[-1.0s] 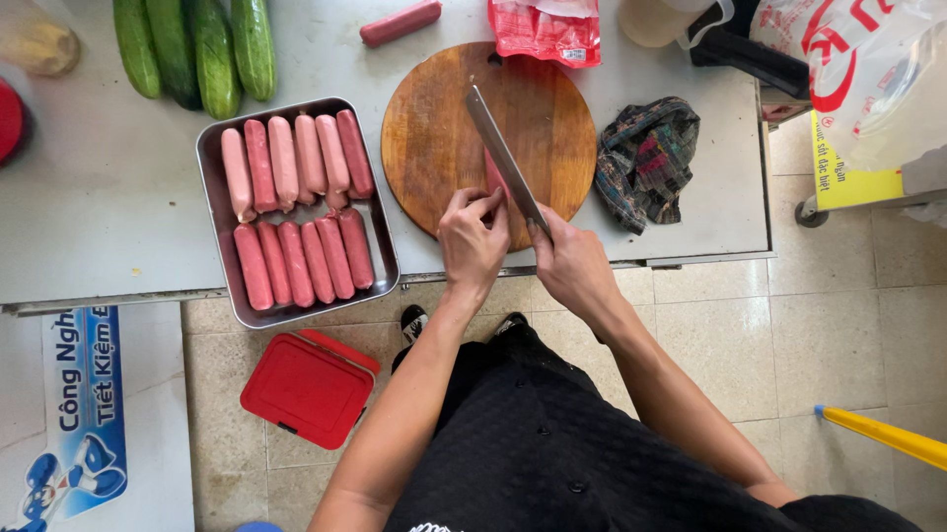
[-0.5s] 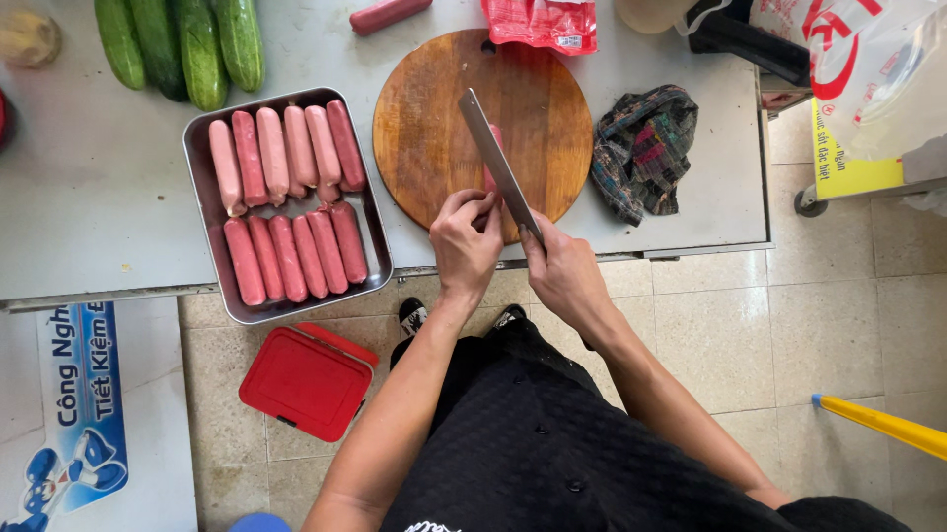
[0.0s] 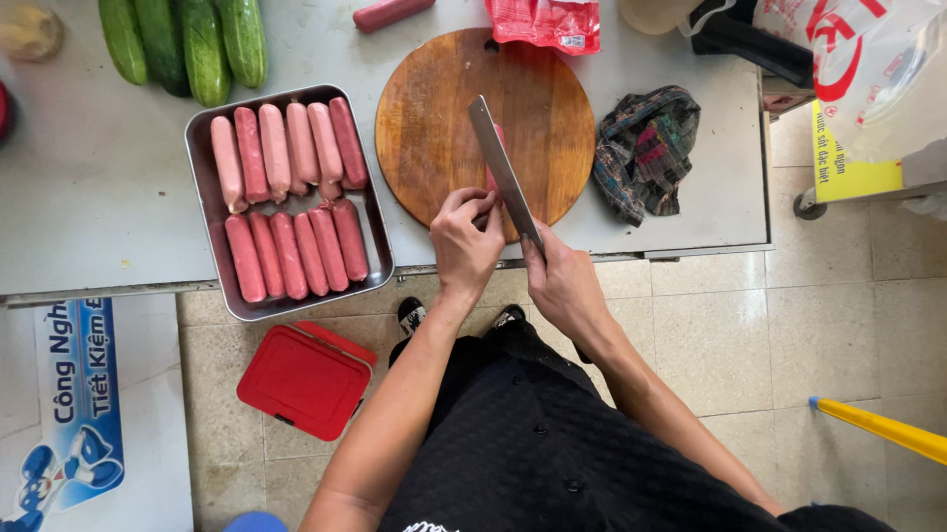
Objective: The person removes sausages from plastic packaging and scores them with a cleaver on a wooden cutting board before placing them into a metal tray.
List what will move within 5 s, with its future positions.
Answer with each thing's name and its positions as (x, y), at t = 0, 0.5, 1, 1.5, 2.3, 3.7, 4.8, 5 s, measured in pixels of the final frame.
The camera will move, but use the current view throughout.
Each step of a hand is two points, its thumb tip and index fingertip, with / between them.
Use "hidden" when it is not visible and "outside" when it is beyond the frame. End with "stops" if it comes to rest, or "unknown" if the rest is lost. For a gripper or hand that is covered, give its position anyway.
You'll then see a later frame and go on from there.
steel cleaver: (506, 171) (531, 155) (551, 154) (568, 163) (568, 161) (516, 169) (518, 165) (504, 152)
pink sausage: (493, 166) (498, 162) (376, 197) (370, 241) stops
pink sausage: (394, 10) (394, 10) (394, 10) (394, 10) (488, 104) (508, 158) (491, 167) (490, 174)
left hand: (499, 198)/(495, 194) (505, 193)/(493, 190) (388, 211)/(358, 199) (383, 185)/(372, 184) (483, 123)/(471, 112) (506, 200)/(503, 188) (499, 185)/(495, 175) (499, 197)/(496, 188)
right hand: (525, 240)/(520, 213) (543, 230)/(542, 209) (557, 227)/(556, 230) (574, 232)/(570, 225) (578, 228)/(576, 205) (536, 239)/(530, 212) (537, 233)/(532, 204) (529, 223)/(522, 197)

